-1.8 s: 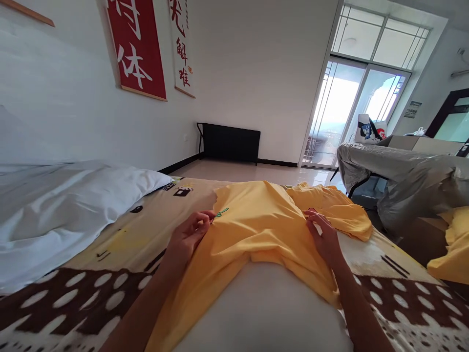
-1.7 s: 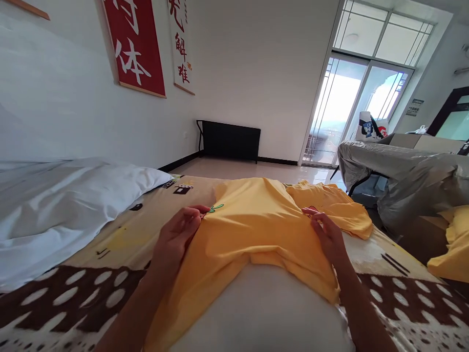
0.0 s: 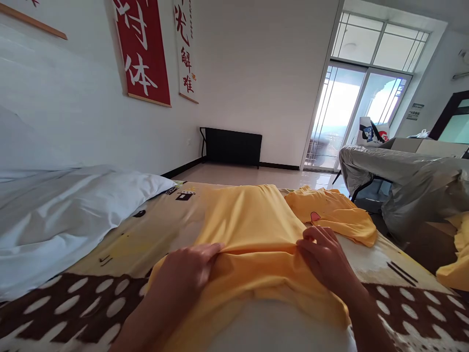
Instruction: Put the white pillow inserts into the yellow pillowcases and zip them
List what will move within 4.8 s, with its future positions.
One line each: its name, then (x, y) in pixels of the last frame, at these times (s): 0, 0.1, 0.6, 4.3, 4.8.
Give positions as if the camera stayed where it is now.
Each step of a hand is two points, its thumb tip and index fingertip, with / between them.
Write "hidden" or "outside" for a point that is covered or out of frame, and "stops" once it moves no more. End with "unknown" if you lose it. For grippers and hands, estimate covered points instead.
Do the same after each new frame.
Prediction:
yellow carrot-print pillowcase: (253, 242) (253, 242) (250, 238) (239, 227) (248, 216)
left hand: (212, 255)/(222, 253) (212, 247)/(221, 244) (235, 275)/(235, 283) unknown
right hand: (302, 245)/(297, 251) (306, 245)/(299, 249) (289, 259)/(291, 271) (358, 219)/(352, 217) (311, 224)/(317, 210)

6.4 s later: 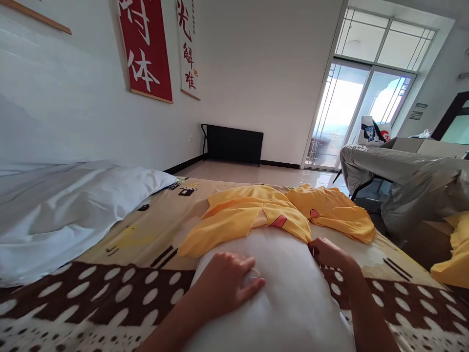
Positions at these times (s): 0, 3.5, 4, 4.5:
white pillow insert: (275, 284) (247, 249) (257, 269) (250, 261)
left hand: (261, 280)/(241, 284) (132, 251)/(171, 246) (229, 281)/(231, 289) (251, 308)/(261, 310)

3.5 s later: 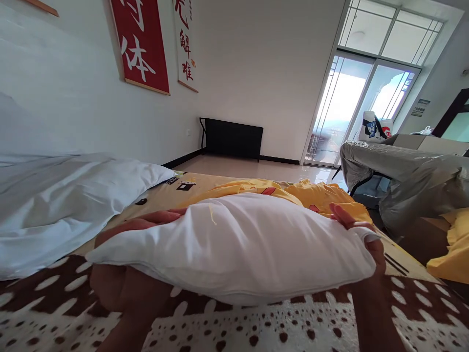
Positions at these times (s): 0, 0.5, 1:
white pillow insert: (245, 244) (256, 263) (247, 255)
left hand: (123, 247)/(166, 241) (227, 277)/(229, 285) (250, 305)/(260, 306)
right hand: (354, 231)/(339, 232) (291, 281)/(286, 289) (289, 299)/(274, 298)

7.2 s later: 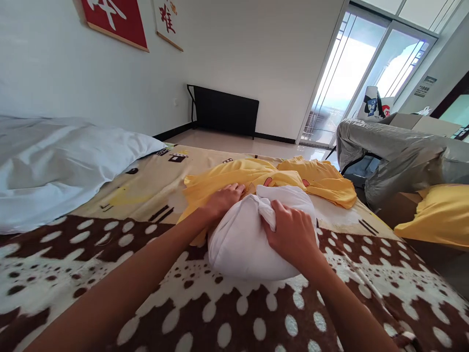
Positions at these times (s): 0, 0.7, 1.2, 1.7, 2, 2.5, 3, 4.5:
yellow carrot-print pillowcase: hidden (247, 170) (242, 177) (251, 174) (257, 172) (225, 173) (240, 171) (242, 175)
white pillow insert: (256, 235) (246, 229) (254, 227) (254, 238) (256, 230) (262, 212) (261, 216) (281, 226)
right hand: (268, 217)/(272, 215) (250, 208)/(248, 207) (254, 198)/(258, 199) (254, 219)/(259, 216) (254, 205)/(258, 203) (254, 181)/(250, 182) (242, 197)/(238, 198) (237, 233)/(236, 211)

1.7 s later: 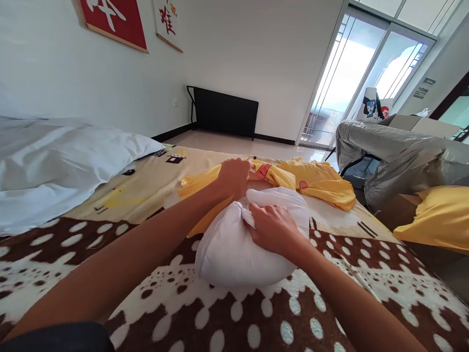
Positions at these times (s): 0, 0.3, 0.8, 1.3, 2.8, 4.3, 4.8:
yellow carrot-print pillowcase: (248, 175) (254, 173) (221, 174) (236, 173) (238, 177) (249, 162) (269, 151)
white pillow insert: (249, 242) (251, 234) (258, 215) (257, 219) (277, 230) (291, 202) (314, 199)
right hand: (249, 223)/(254, 219) (250, 208)/(254, 206) (250, 184)/(246, 185) (238, 200)/(234, 201) (231, 237)/(231, 214) (272, 174)/(277, 173) (282, 197)/(293, 175)

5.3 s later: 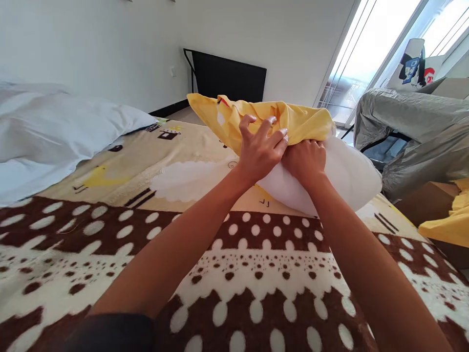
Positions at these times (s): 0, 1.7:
yellow carrot-print pillowcase: (267, 119) (275, 140)
white pillow insert: (326, 176) (331, 192)
left hand: (280, 136)/(286, 142) (283, 186)/(287, 181)
right hand: (290, 147)/(293, 149) (380, 208)/(356, 195)

